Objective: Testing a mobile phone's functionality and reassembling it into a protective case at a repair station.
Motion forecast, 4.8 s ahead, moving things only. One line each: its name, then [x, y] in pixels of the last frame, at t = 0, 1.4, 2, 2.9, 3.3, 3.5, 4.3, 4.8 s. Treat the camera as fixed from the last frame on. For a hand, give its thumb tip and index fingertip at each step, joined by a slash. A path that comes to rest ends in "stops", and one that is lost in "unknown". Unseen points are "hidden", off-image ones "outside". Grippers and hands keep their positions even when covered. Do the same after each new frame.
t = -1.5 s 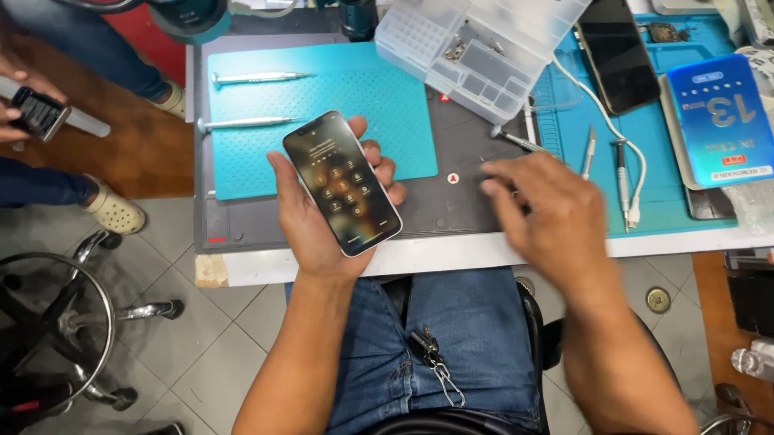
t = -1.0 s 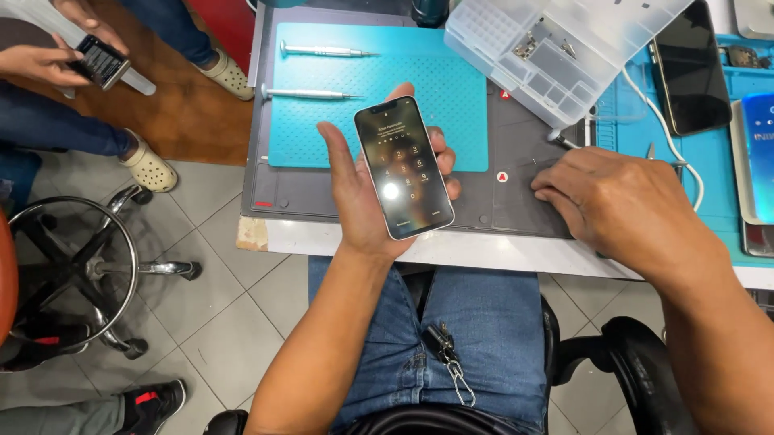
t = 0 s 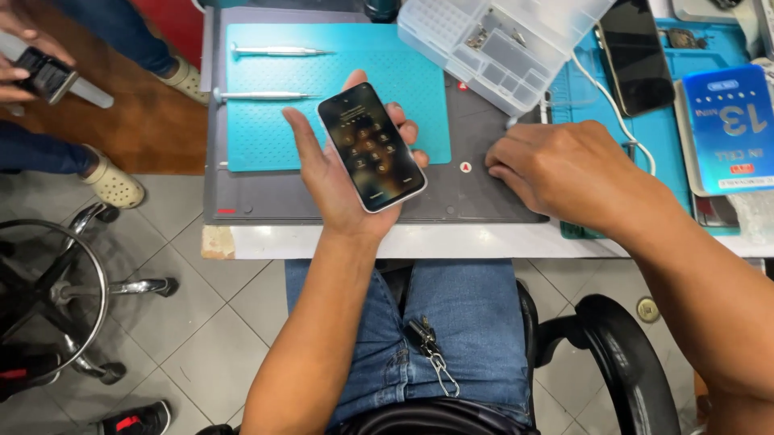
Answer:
white-edged smartphone: [371, 147] [364, 151] [363, 151] [360, 149] [359, 150] [358, 151] [352, 150] [349, 150]
left hand: [285, 115]/[362, 74] [273, 123]/[351, 90] [272, 122]/[350, 89] [266, 127]/[343, 88] [270, 128]/[338, 87] [274, 132]/[330, 87] [274, 137]/[317, 82] [273, 136]/[330, 88]
right hand: [501, 166]/[503, 163] [506, 173]/[508, 168] [505, 167]/[520, 169] [435, 193]/[437, 198] [416, 199]/[422, 205] [416, 197]/[425, 201] [420, 190]/[422, 197] [449, 176]/[452, 177]

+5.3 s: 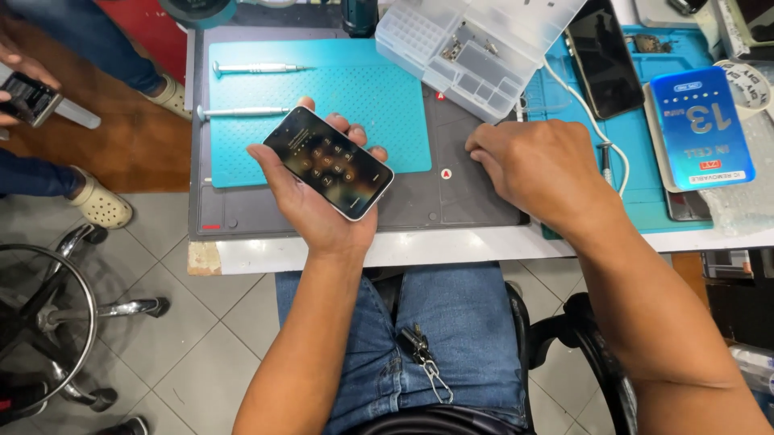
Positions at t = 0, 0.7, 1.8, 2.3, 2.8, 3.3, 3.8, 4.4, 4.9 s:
white-edged smartphone: [329, 163] [323, 157] [319, 154] [324, 147] [322, 152] [327, 151] [326, 152] [327, 152] [318, 148]
gray precision screwdriver: [508, 139] [508, 139] [508, 139] [508, 139] [508, 139] [508, 139] [508, 139] [534, 166] [473, 208]
left hand: [248, 150]/[310, 105] [243, 140]/[299, 102] [242, 141]/[285, 101] [254, 128]/[311, 93] [247, 138]/[313, 98] [261, 134]/[321, 97] [258, 135]/[321, 98] [258, 136]/[320, 99] [246, 133]/[306, 95]
right hand: [484, 152]/[480, 147] [471, 167]/[472, 176] [367, 198]/[371, 194] [375, 194]/[409, 187] [527, 180]/[543, 191] [653, 168]/[660, 149] [550, 163]/[560, 138] [533, 172]/[531, 158] [462, 210]/[479, 184]

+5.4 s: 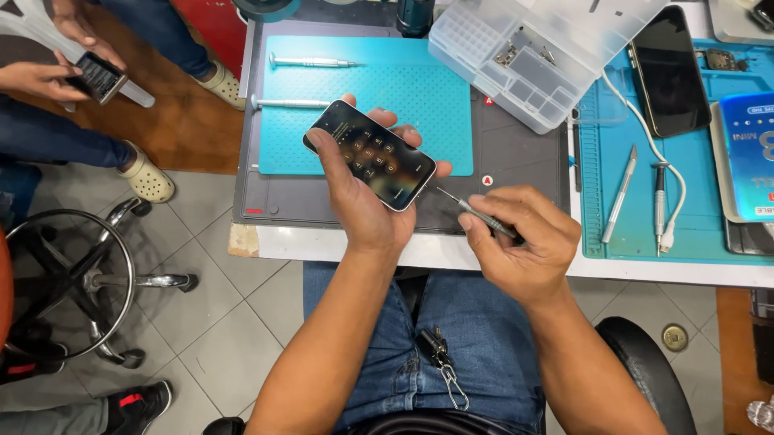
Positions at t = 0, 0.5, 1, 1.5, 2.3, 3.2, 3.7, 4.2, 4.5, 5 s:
white-edged smartphone: [371, 155] [372, 156] [378, 159] [381, 159] [388, 157] [372, 148] stops
gray precision screwdriver: [484, 217] [481, 220] [484, 223] [487, 225] [614, 161] stops
black and silver screwdriver: [659, 205] [659, 205] [659, 205] [659, 205] [668, 192] [480, 209] [482, 211] [486, 212] [535, 224] [643, 173]
left hand: [311, 136]/[351, 100] [317, 137]/[353, 98] [324, 142]/[357, 101] [310, 145]/[362, 108] [332, 140]/[369, 104] [318, 128]/[353, 96] [321, 130]/[353, 97] [329, 134]/[360, 96] [331, 140]/[355, 100] [329, 131]/[355, 96]
right hand: [465, 214]/[475, 200] [460, 214]/[471, 201] [466, 216]/[473, 204] [473, 218]/[480, 208] [661, 199]/[678, 180] [480, 220]/[495, 190] [462, 204]/[473, 198] [466, 204]/[476, 201] [521, 216]/[528, 215] [635, 179]/[637, 163]

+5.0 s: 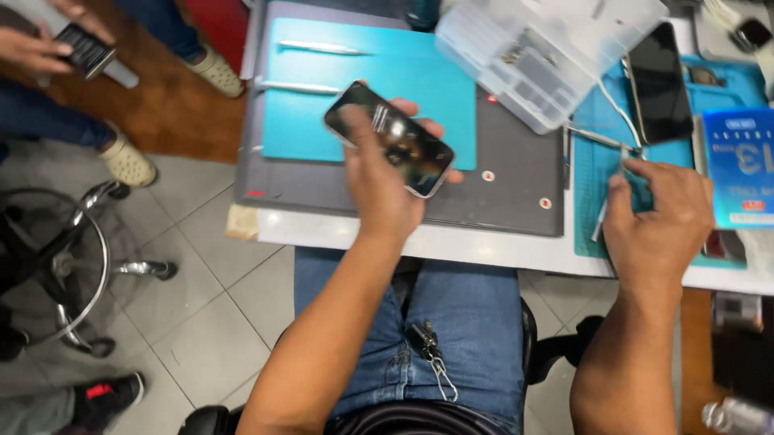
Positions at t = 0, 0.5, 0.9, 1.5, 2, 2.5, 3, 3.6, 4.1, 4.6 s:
white-edged smartphone: [389, 139] [442, 158] [420, 153] [432, 160] [407, 161] [410, 158] [440, 163] stops
clear plastic parts box: [520, 63] [520, 63] [520, 63] [520, 63] [520, 63] [520, 63] [549, 61] [551, 55] [559, 47] [552, 53]
black and silver screwdriver: [631, 173] hidden hidden hidden hidden hidden hidden [674, 189] stops
silver precision screwdriver: [322, 47] [322, 47] [322, 47] [336, 32] [347, 42] stops
silver precision screwdriver: [302, 88] [302, 88] [302, 88] [302, 88] [303, 92] [570, 101] [699, 89] [659, 66] [681, 68] hidden
left hand: [351, 113]/[371, 84] [438, 122]/[441, 122] [414, 117]/[414, 108] [441, 135]/[431, 97] [392, 137]/[433, 133] [385, 141]/[378, 98] [422, 143]/[410, 102] stops
right hand: [623, 178]/[626, 164] [413, 60]/[396, 31] [370, 63]/[348, 55] [364, 56]/[350, 54] [344, 104]/[343, 92] [588, 119]/[597, 117] [599, 111]/[675, 44] [590, 121]/[613, 31] [604, 99]/[638, 47] [573, 99]/[582, 61]

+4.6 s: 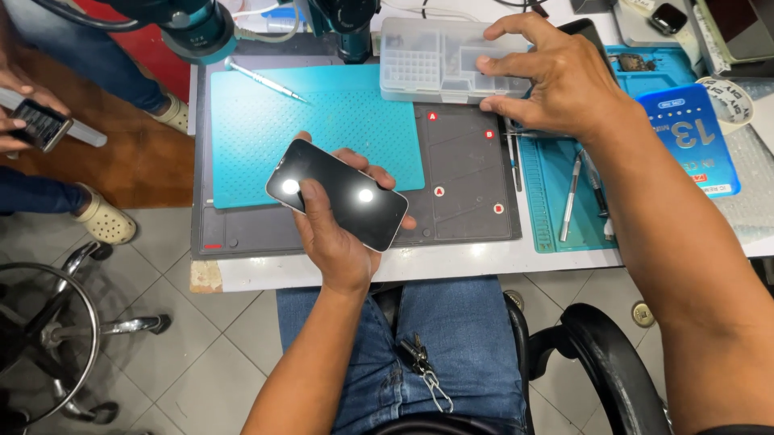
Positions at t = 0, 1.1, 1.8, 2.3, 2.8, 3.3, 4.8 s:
white-edged smartphone: [337, 195] [342, 189] [344, 188] [344, 186] [343, 182] stops
clear phone case: hidden hidden [578, 68] [586, 71] [592, 73] [588, 81] [588, 81]
left hand: [306, 180]/[306, 138] [303, 175]/[321, 129] [305, 173]/[325, 129] [305, 171]/[326, 128] [296, 166]/[324, 121] [304, 158]/[333, 120] [305, 163]/[327, 121]
right hand: [485, 102]/[484, 65] [696, 39]/[689, 31] [619, 64]/[622, 59] unknown

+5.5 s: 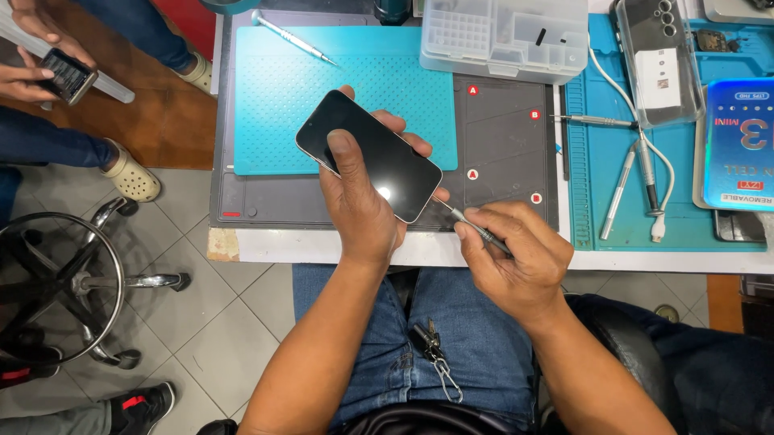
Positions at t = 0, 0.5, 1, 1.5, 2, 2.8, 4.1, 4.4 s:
silver precision screwdriver: [479, 230] [478, 228] [468, 224] stops
right hand: [461, 221]/[470, 212] [463, 220]/[470, 211] [466, 220]/[472, 203] [468, 220]/[472, 202] [466, 220]/[468, 200] [451, 218]/[463, 210] [445, 220]/[463, 199] [454, 214]/[460, 210]

